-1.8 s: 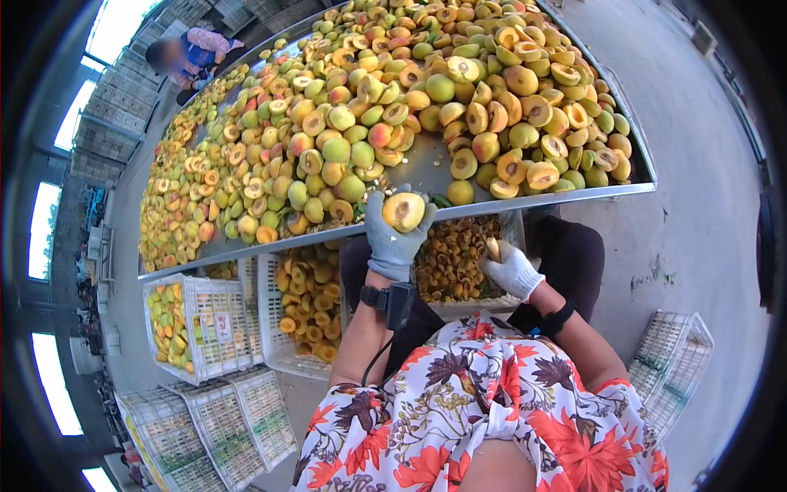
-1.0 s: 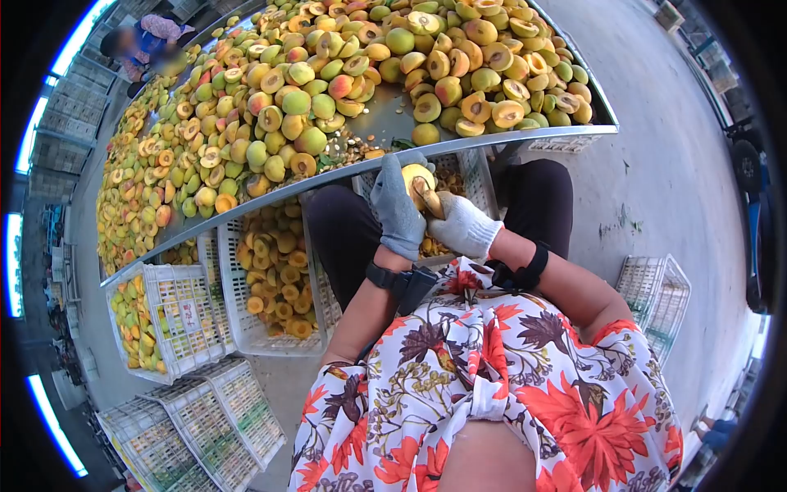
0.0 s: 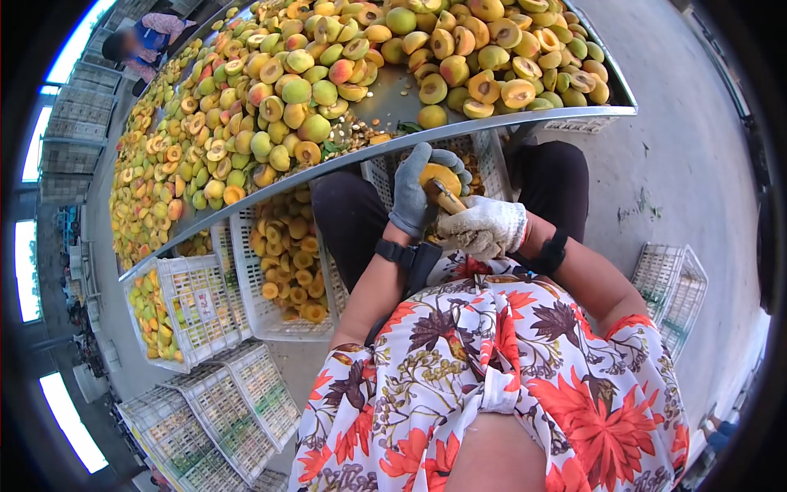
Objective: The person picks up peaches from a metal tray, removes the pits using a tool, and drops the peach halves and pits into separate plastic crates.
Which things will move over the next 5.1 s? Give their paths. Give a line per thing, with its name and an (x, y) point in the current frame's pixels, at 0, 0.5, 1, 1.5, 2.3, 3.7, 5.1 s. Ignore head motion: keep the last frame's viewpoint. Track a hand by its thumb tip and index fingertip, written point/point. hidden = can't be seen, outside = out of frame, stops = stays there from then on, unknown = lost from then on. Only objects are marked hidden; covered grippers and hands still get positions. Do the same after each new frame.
wooden-handled pitting tool: (448, 199) (470, 213) (467, 182) (470, 178) (447, 183) (446, 185) (452, 201)
yellow peach half: (439, 182) (460, 187) hidden hidden hidden hidden hidden
green-yellow peach half: (295, 90) (295, 90) (295, 90) (290, 87) (420, 171) (435, 173) (442, 180)
left hand: (419, 145)/(449, 161) (447, 152)/(470, 172) (258, 157)/(245, 156) (308, 86)/(287, 76) (433, 179)/(427, 148) (424, 142)/(446, 148) (431, 143)/(448, 170)
right hand: (447, 222)/(438, 222) (475, 236)/(466, 238) (457, 202)/(465, 209) (462, 197)/(469, 202) (448, 205)/(460, 186) (444, 208)/(448, 194) (442, 228)/(445, 223)

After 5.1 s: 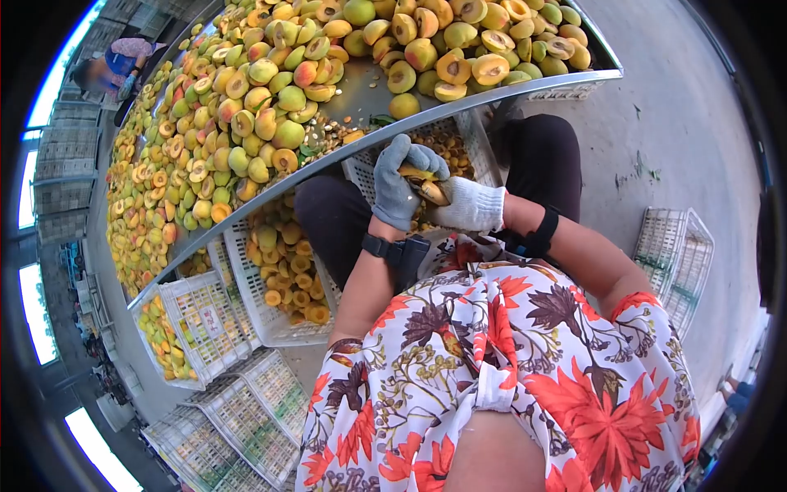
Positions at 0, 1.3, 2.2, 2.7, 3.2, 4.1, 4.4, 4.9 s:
wooden-handled pitting tool: (432, 192) (445, 173) (423, 164) (433, 178) (441, 187) (442, 202) (446, 194) (444, 194)
yellow peach half: (266, 123) (264, 120) (394, 158) (407, 174) (430, 166) (428, 178) (434, 170) (313, 192)
left hand: (397, 137)/(420, 163) (276, 111)/(252, 115) (372, 146)/(389, 131) (407, 164)/(413, 147) (408, 140)/(437, 148) (403, 144)/(433, 155) (407, 136)/(438, 144) (298, 175)/(306, 162)
right hand: (424, 222)/(428, 216) (450, 187)/(454, 174) (422, 187)/(433, 169) (442, 197)/(448, 175) (434, 207)/(438, 189) (442, 238)/(440, 231) (445, 228)/(441, 224) (463, 205)/(464, 195)

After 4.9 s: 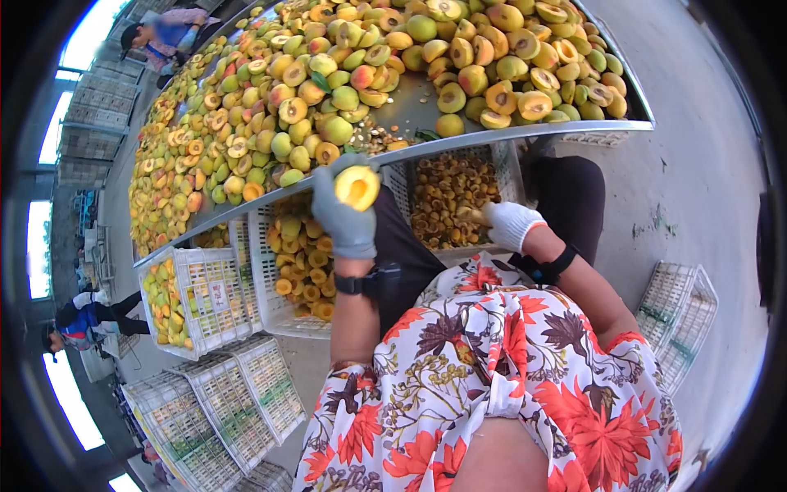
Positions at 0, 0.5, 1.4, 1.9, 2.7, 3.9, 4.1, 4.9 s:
wooden-handled pitting tool: (475, 215) (481, 209) (477, 204) (480, 201) (459, 191) (470, 218) (477, 230) (486, 200)
orange-yellow peach half: (326, 154) (326, 154) (332, 153) (349, 147) (422, 182) (458, 197) (467, 202) (298, 205)
left hand: (346, 169)/(355, 159) (304, 166)/(280, 168) (335, 153)/(324, 143) (352, 145)/(336, 133) (412, 158)/(432, 155) (445, 153)/(462, 187) (470, 161)/(467, 198) (285, 189)/(287, 182)
right hand: (490, 229)/(492, 220) (483, 224)/(489, 214) (477, 218)/(483, 207) (478, 216)/(482, 204) (449, 208)/(462, 192) (469, 245)/(462, 245) (479, 254)/(472, 252) (481, 213)/(489, 205)

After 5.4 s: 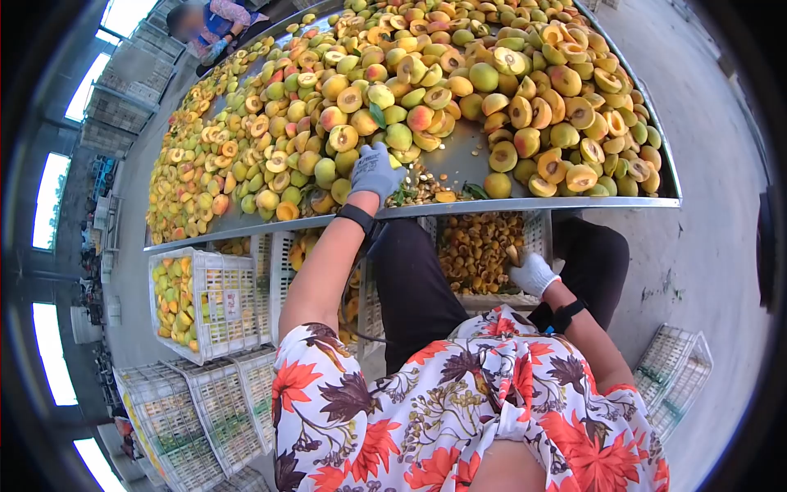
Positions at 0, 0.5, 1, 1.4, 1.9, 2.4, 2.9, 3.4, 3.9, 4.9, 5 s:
wooden-handled pitting tool: (513, 255) (522, 256) (500, 269) (504, 284) (499, 273) (497, 278) (501, 283) (501, 287) (497, 286) (490, 287) (486, 286)
large green-yellow peach half: (390, 161) (443, 211) (488, 260) (497, 279) (496, 259) (493, 259) (498, 265) (501, 269) (500, 269) (496, 268) (489, 265)
left hand: (403, 173)/(379, 153) (408, 198)/(439, 187) (496, 264)/(495, 235) (501, 241)/(511, 257) (482, 228)/(503, 237) (480, 228)/(502, 240) (487, 235)/(508, 248) (493, 238)/(511, 252) (490, 237)/(509, 249) (488, 237)/(508, 254) (478, 233)/(502, 248)
right hand: (507, 269)/(515, 263) (511, 271)/(521, 254) (500, 286)/(512, 272) (508, 302)/(513, 283) (490, 293)/(493, 282) (489, 301)/(490, 297) (492, 308)/(492, 313) (491, 310)/(492, 311) (489, 308)/(487, 303) (479, 307)/(480, 310) (475, 309)/(478, 309)

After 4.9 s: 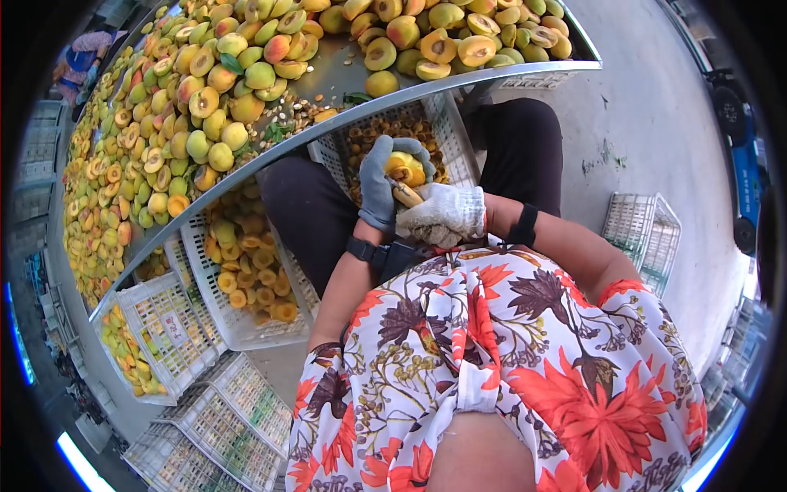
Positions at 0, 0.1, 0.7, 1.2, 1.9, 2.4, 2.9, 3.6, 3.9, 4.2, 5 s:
wooden-handled pitting tool: (406, 194) (401, 194) (438, 160) (431, 169) (428, 168) (425, 166) (436, 156) (399, 160) (412, 134) (435, 135) (411, 167)
large green-yellow peach half: (405, 170) (395, 168) (355, 157) (221, 282) hidden hidden hidden hidden hidden hidden hidden
yellow peach half: (205, 177) (205, 177) (205, 177) (205, 177) (190, 184) (211, 158) (211, 154) (353, 146) (389, 157) stops
green leaf sprig: hidden hidden hidden hidden hidden hidden (223, 115) (397, 123) (413, 111) (407, 132) hidden
left hand: (383, 138)/(414, 149) (369, 137)/(404, 144) (313, 143)/(345, 123) (217, 271)/(214, 268) (197, 180)/(178, 183) (225, 144)/(207, 159) (201, 144)/(205, 135) (369, 147)/(351, 113) (405, 153)/(396, 118) (397, 154)/(387, 122) (363, 139)/(386, 125)
right hand: (401, 221)/(405, 224) (397, 224)/(402, 224) (442, 178)/(445, 168) (427, 184)/(432, 175) (426, 182)/(433, 174) (433, 180)/(433, 173) (432, 171)/(437, 161) (395, 175)/(403, 152) (400, 150)/(409, 132) (418, 144)/(423, 127) (409, 187)/(416, 165)

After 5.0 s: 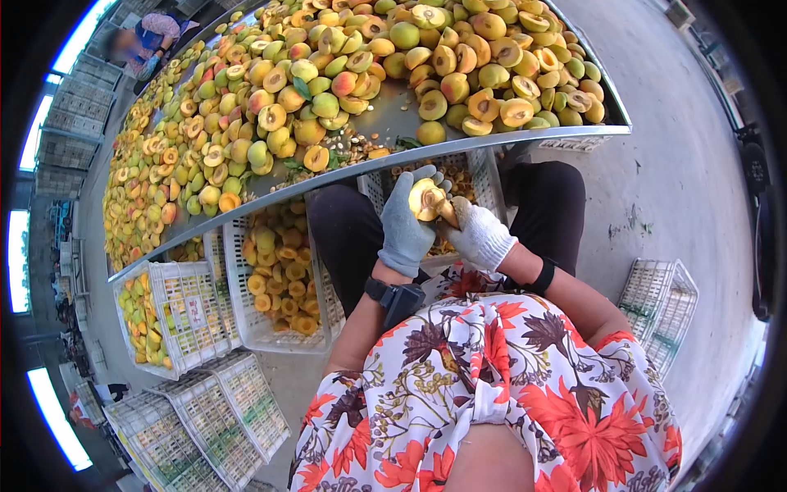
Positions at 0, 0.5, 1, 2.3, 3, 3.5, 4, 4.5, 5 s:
wooden-handled pitting tool: (446, 212) (446, 217) (447, 229) (466, 206) (468, 200) (448, 194) (435, 201) (444, 216) (449, 224)
pale green peach half: (258, 153) (258, 153) (258, 153) (258, 153) (256, 155) (298, 175) (411, 191) (435, 195) (442, 205)
left hand: (410, 181)/(431, 172) (411, 172)/(441, 178) (424, 174)/(450, 193) (223, 195)/(218, 195) (268, 146)/(249, 144) (269, 161)/(297, 149) (427, 195)/(418, 168) (417, 164)/(441, 176) (427, 166)/(453, 186)
right hand: (442, 229)/(451, 211) (443, 234)/(450, 218) (439, 254)/(440, 248) (455, 224)/(466, 231) (460, 216)/(465, 221) (437, 211)/(445, 198) (433, 221)/(444, 202) (440, 236)/(446, 218) (442, 240)/(446, 228)

